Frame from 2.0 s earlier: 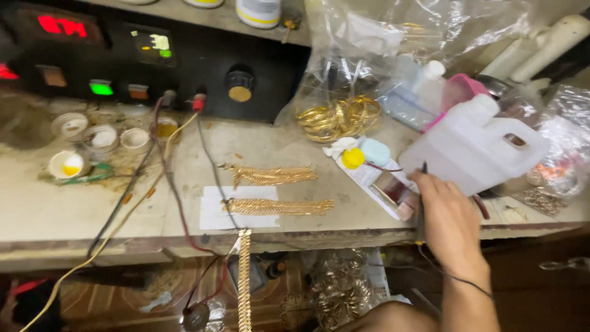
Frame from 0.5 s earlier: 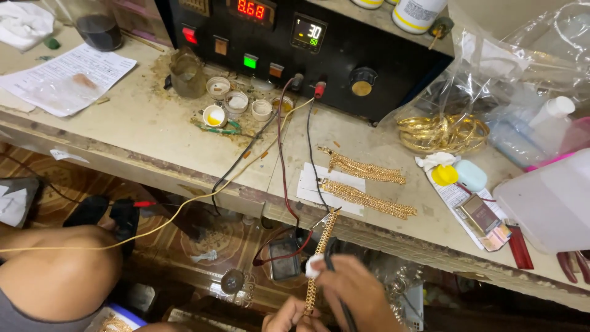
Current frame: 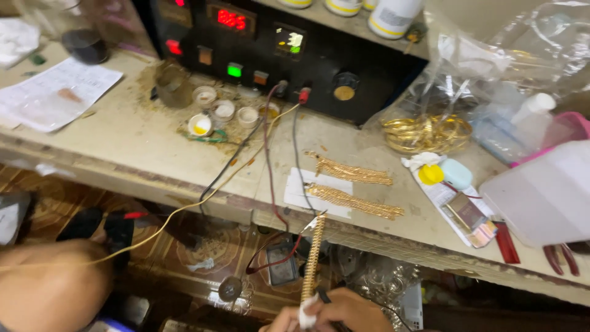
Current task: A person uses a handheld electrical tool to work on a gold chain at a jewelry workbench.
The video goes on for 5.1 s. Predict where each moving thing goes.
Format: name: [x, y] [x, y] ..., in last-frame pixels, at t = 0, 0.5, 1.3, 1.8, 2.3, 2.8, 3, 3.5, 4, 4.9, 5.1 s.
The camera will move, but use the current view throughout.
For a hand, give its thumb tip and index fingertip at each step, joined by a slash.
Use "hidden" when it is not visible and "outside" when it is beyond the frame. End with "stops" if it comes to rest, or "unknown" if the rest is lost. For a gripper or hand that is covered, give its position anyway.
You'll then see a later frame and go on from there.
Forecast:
black corded plating pen: [332, 309] [442, 244] [377, 229] [422, 241] [439, 251] [440, 251] [442, 248] [442, 251] [454, 245] [363, 260] [349, 243]
gold chain bracelet: [313, 263] [306, 240] [290, 186] [355, 204] stops
gold chain bracelet: [352, 172] [352, 172] [352, 172] [352, 172] [352, 172] [361, 174] [364, 171] [369, 176] [370, 124] [304, 260] [294, 237]
crumpled white tissue: [308, 314] [480, 199] stops
right hand: [323, 329]/[311, 321] [406, 221]/[414, 204] [345, 209]/[346, 200] [397, 226]/[396, 214] [428, 224]/[423, 216] [428, 224]/[423, 214] [428, 224]/[424, 214] [428, 222]/[424, 214] [435, 218]/[431, 209] [333, 252]/[337, 239] [321, 223]/[319, 205]

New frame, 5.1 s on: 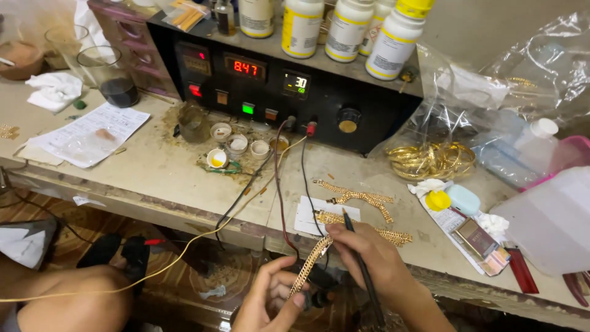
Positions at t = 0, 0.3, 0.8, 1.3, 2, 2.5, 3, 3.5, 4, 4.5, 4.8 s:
black corded plating pen: [363, 269] [355, 268] [427, 208] [274, 124] [235, 134] [405, 203] [401, 324] outside stops
gold chain bracelet: [310, 263] [306, 267] [331, 282] [343, 276] [342, 278] [337, 281] [332, 286] [323, 294] stops
left hand: [303, 296]/[295, 261] [296, 299]/[289, 265] [323, 326]/[316, 303] outside outside outside unknown
right hand: [335, 249]/[333, 232] [329, 250]/[320, 231] [404, 195]/[389, 171] [251, 130]/[251, 142] [215, 147]/[219, 150] [369, 197]/[351, 182] outside outside stops

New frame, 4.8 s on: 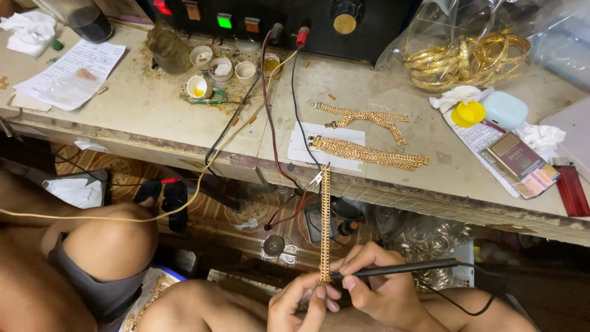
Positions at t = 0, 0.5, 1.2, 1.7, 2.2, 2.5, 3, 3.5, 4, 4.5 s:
left hand: [325, 285]/[334, 277] [325, 284]/[333, 276] [324, 284]/[334, 275] [325, 287]/[333, 278] [328, 288]/[328, 263] stops

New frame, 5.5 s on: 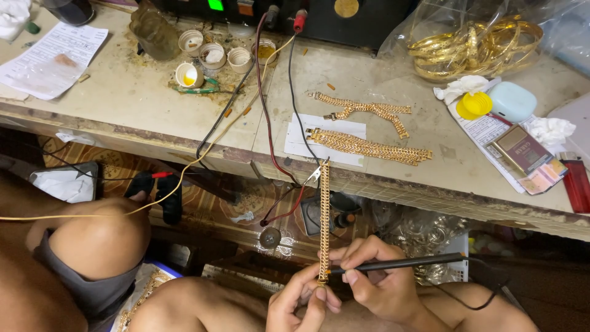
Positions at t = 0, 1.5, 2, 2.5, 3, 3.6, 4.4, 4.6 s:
black corded plating pen: [400, 264] [400, 254] [406, 277] stops
left hand: [325, 287]/[327, 263] [325, 288]/[325, 251] stops

